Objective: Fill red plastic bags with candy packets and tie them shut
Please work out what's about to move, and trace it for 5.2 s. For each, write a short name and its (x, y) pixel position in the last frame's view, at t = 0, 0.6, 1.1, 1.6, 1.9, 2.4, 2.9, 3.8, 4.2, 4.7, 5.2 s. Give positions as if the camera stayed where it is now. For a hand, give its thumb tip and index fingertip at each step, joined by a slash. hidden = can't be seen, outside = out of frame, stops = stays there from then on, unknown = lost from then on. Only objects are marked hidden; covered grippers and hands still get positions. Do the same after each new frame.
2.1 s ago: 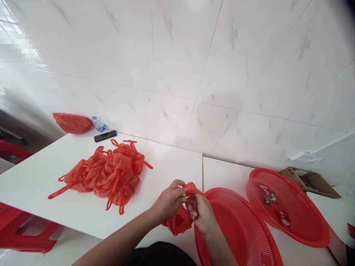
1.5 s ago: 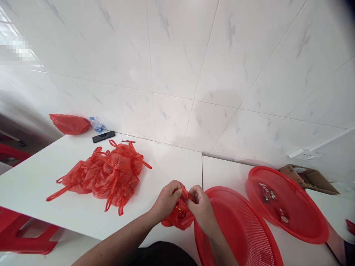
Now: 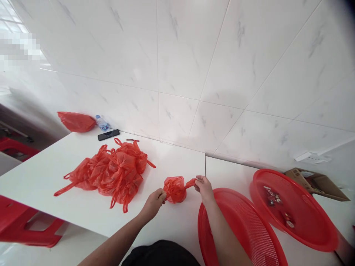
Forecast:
small red plastic candy bag: (175, 190) (175, 190) (172, 206) (170, 205) (170, 203) (171, 198) (175, 199) (175, 213) (178, 206) stops
left hand: (165, 194)/(164, 200) (164, 189)/(166, 178) (173, 197)/(170, 198) (170, 190)/(167, 193) (161, 183)/(161, 187) (159, 180)/(162, 180) (159, 170)/(160, 171) (187, 182)/(190, 183) (184, 203)/(185, 190) (178, 187)/(176, 193) (181, 192)/(177, 195)
right hand: (196, 181)/(197, 178) (179, 191)/(180, 187) (183, 197)/(182, 197) (179, 197)/(178, 200) (186, 200)/(186, 197) (198, 188)/(192, 188) (219, 186)/(202, 187) (175, 192)/(176, 195) (185, 184)/(183, 191) (191, 189)/(181, 194) (185, 192)/(183, 185)

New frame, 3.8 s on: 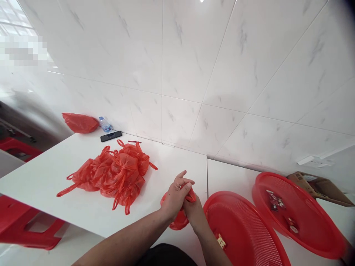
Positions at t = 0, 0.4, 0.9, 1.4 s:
small red plastic candy bag: (179, 215) (182, 207) stops
left hand: (191, 183)/(194, 185) (187, 205)/(188, 192) (181, 189)/(178, 195) (184, 194)/(180, 197)
right hand: (178, 194)/(179, 197) (188, 186)/(186, 193) (195, 191)/(184, 195) (188, 194)/(186, 187)

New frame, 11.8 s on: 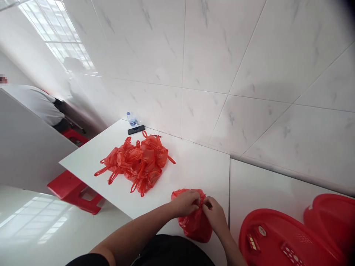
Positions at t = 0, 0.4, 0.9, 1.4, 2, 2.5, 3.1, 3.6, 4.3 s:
large red bag of spare plastic bags: (192, 216) (194, 216) (198, 217) (203, 199) (200, 192) (199, 192) (197, 200) (195, 183) (198, 160)
small red plastic candy bag: hidden hidden hidden hidden hidden hidden (209, 200) (265, 223) (226, 225)
left hand: (196, 208)/(198, 207) (197, 206)/(199, 210) (193, 206)/(200, 204) (177, 181)/(178, 183) (184, 186)/(186, 187) (186, 181)/(184, 185) (204, 206)/(206, 184) (196, 184)/(201, 174) (221, 211)/(226, 203)
right hand: (205, 206)/(205, 208) (206, 205)/(205, 207) (210, 202)/(207, 204) (230, 201)/(229, 205) (206, 205)/(201, 196) (202, 198)/(200, 190) (214, 204)/(209, 203) outside (260, 244)/(252, 222)

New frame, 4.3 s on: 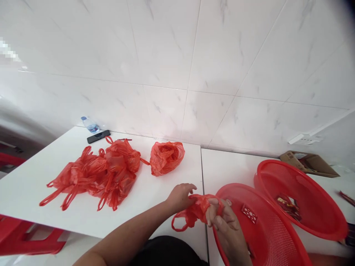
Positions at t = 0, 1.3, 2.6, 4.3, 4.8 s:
small red plastic candy bag: (195, 211) (179, 200) (187, 187) (185, 186) (182, 187)
red candy packet with white dots: (250, 214) (250, 214) (250, 214) (217, 210) (227, 217)
left hand: (193, 200)/(196, 190) (168, 178)/(166, 181) (178, 188)/(176, 181) (177, 189)/(177, 183) (174, 189)/(174, 184)
right hand: (217, 217)/(212, 201) (179, 208)/(178, 192) unknown

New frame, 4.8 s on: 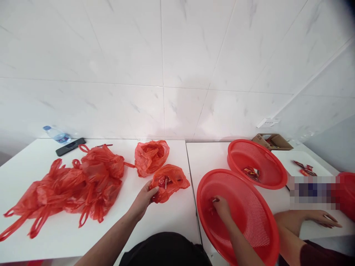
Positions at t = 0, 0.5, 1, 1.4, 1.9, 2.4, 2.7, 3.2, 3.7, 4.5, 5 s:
small red plastic candy bag: (169, 183) (168, 184) (167, 182) (168, 182) (165, 182) (162, 183) (160, 183) (160, 198) (163, 217) (164, 210) (163, 205)
red candy packet with white dots: (214, 201) (178, 188) hidden hidden hidden hidden hidden hidden hidden hidden hidden
red and gold candy packet: (208, 199) (208, 199) (190, 192) (177, 187) (161, 181) hidden hidden hidden hidden hidden hidden
left hand: (160, 186)/(161, 182) (164, 188)/(163, 180) (161, 186)/(160, 178) (161, 187)/(161, 179) (159, 190)/(159, 180) (152, 192)/(152, 174) (125, 182)/(130, 166) (145, 192)/(153, 178) (168, 202)/(171, 196) (160, 200)/(166, 201) (160, 201)/(163, 196)
right hand: (216, 202)/(211, 201) (178, 187)/(181, 185) (201, 181)/(199, 178) unknown

